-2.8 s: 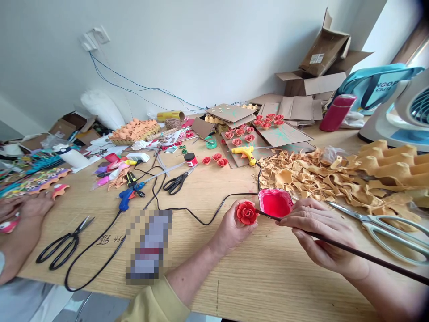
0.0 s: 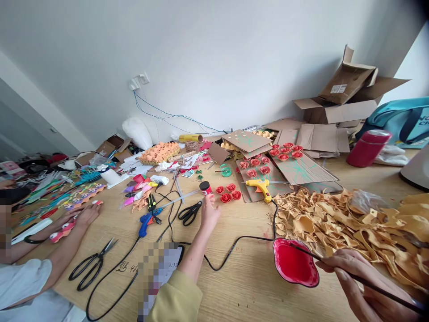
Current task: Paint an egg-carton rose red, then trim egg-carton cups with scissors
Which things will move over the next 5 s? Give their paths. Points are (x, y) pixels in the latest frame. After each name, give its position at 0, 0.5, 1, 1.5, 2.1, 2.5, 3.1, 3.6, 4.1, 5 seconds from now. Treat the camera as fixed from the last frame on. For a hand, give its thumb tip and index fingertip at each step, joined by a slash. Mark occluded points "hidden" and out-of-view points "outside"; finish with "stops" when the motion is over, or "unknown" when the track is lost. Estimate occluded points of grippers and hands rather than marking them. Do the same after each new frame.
long dark paintbrush: (352, 276) (375, 287) (353, 283) (340, 279) (369, 317) (363, 310) outside outside (400, 297) (381, 248)
left hand: (218, 207)/(214, 196) (235, 224)/(236, 216) (261, 237)/(266, 241) (255, 238)/(261, 252) (251, 235)/(259, 237) (254, 236)/(260, 246) (253, 236)/(258, 244) (257, 239)/(262, 254) (257, 237)/(262, 243) (267, 249)/(273, 256)
right hand: (335, 275)/(325, 264) (337, 270)/(328, 261) (339, 269)/(326, 261) (332, 268)/(320, 257) (330, 273)/(317, 266) (324, 269)/(311, 265) (324, 270)/(306, 262) (354, 270)/(335, 266) (358, 250)/(341, 239) (371, 239)/(350, 218)

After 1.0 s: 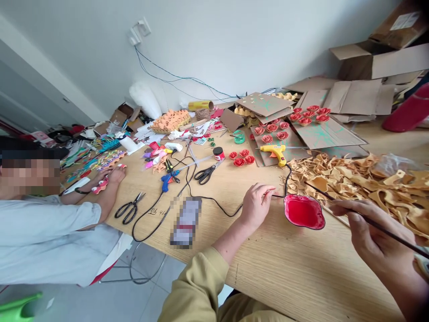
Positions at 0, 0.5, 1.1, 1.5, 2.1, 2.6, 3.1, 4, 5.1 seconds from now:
long dark paintbrush: (362, 217) (349, 214) (372, 238) (368, 233) (368, 243) outside (409, 226) (400, 194) hidden
left hand: (272, 192)/(276, 196) (265, 193)/(270, 205) (262, 191)/(269, 193) (265, 191)/(269, 200) (264, 191)/(268, 198) (267, 193)/(270, 206) (267, 193)/(271, 198) (277, 201)/(281, 207) (275, 200)/(279, 206)
right hand: (347, 213)/(335, 208) (339, 213)/(330, 205) (336, 217)/(326, 210) (331, 213)/(319, 210) (331, 214)/(315, 208) (363, 211)/(343, 210) (372, 198)/(355, 191) (387, 192)/(369, 175) unknown

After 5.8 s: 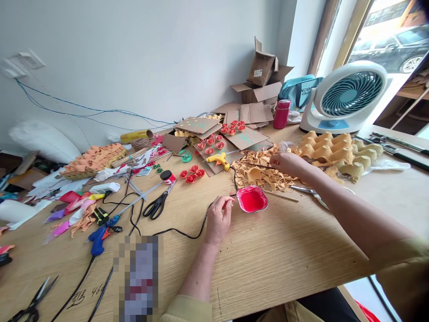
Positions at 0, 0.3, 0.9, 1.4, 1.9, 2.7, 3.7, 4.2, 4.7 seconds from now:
small dish of red paint: (252, 199) (252, 199) (252, 199) (252, 199) (251, 200) (250, 196) (285, 123) (278, 133) (280, 135)
yellow egg-carton cup: (255, 174) (255, 174) (248, 188) (230, 197) (223, 195) (217, 193) (229, 202) stops
left hand: (230, 201)/(235, 203) (238, 204)/(232, 193) (251, 211)/(228, 185) (237, 204)/(227, 188) (231, 200)/(218, 186) (224, 196)/(215, 187) (234, 206)/(228, 193) (234, 209)/(228, 195) (237, 208)/(228, 191)
right hand: (268, 166)/(268, 162) (258, 170)/(256, 167) (248, 181)/(243, 181) (255, 194)/(249, 181) (257, 217)/(239, 191) (256, 212)/(238, 187) (283, 125)/(283, 123) (276, 133)/(277, 129) (278, 130)/(284, 118)

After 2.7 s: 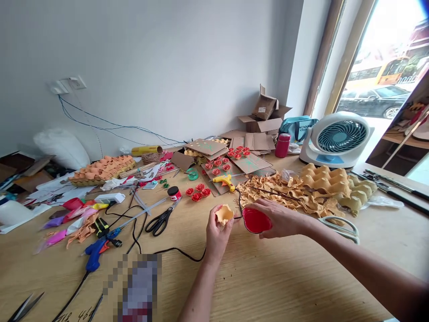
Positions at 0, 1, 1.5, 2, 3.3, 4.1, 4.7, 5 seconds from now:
small dish of red paint: (257, 219) (287, 154) (281, 161) stops
yellow egg-carton cup: (225, 214) (235, 224) (237, 226) (237, 224) (236, 221) stops
large white-handled scissors: (330, 225) (330, 225) (330, 225) (330, 225) (345, 231) (296, 222) (268, 228) (270, 229)
left hand: (232, 217)/(222, 207) (240, 229)/(235, 215) (240, 232)/(234, 217) (243, 231)/(235, 213) (245, 224)/(234, 210) (239, 219)/(234, 212) (244, 224)/(232, 211) (246, 225)/(234, 212)
right hand: (262, 237)/(245, 209) (286, 156)/(285, 153) (279, 161)/(279, 158) (280, 159)/(285, 149) (347, 235)/(347, 231) (299, 229)/(304, 229) (267, 232)/(272, 237) (270, 234)/(275, 238)

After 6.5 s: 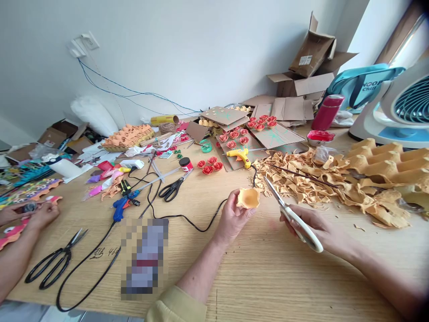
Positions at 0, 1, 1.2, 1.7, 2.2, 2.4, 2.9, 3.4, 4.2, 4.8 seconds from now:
yellow egg-carton cup: (249, 198) (220, 182) (222, 183) (230, 186) (232, 187) (237, 189) (247, 195) (244, 193) (259, 205) (259, 204)
large white-handled scissors: (291, 216) (280, 251) (293, 212) (289, 213) (291, 206) (291, 208) (288, 215) (284, 218) (283, 222) (285, 223)
left hand: (259, 209)/(247, 193) (226, 189)/(221, 186) (227, 189)/(223, 186) (234, 193)/(229, 186) (237, 194)/(232, 186) (244, 198)/(237, 186) (254, 205)/(244, 188) (251, 203)/(238, 189) (266, 218)/(251, 198) (266, 218)/(252, 198)
right hand: (285, 221)/(284, 228) (285, 251)/(290, 251) (292, 221)/(301, 221) (287, 217)/(300, 222) (292, 213)/(302, 216) (290, 215)/(298, 219) (285, 218)/(294, 226) (282, 223)/(286, 227) (281, 227)/(283, 227) (282, 227)/(290, 233)

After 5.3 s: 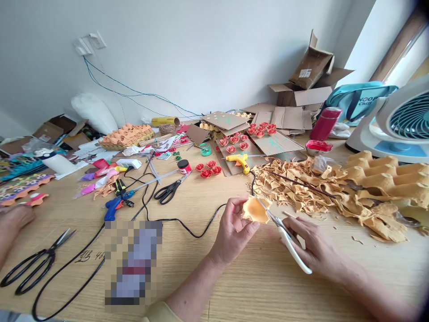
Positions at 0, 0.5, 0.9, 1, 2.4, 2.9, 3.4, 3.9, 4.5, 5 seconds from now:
yellow egg-carton cup: (256, 209) (261, 215) (260, 213) (259, 213) (260, 218) (257, 216) (261, 221) (257, 214) (259, 216) (248, 204)
large white-handled scissors: (283, 231) (285, 232) (285, 232) (285, 232) (287, 234) (287, 234) (286, 236) (285, 234) (286, 235) (289, 219)
left hand: (261, 222)/(249, 205) (269, 229)/(255, 212) (265, 227)/(254, 209) (263, 225)/(254, 209) (262, 227)/(254, 212) (252, 218)/(247, 211) (258, 223)/(253, 217) (256, 223)/(252, 208) (268, 232)/(256, 214) (250, 210)/(250, 206)
right hand: (280, 236)/(287, 242) (276, 236)/(282, 241) (277, 234)/(287, 245) (277, 235)/(289, 246) (280, 235)/(289, 243) (281, 237)/(294, 246) (280, 238)/(289, 244) (280, 237)/(294, 247) (277, 234)/(289, 245) (281, 224)/(292, 236)

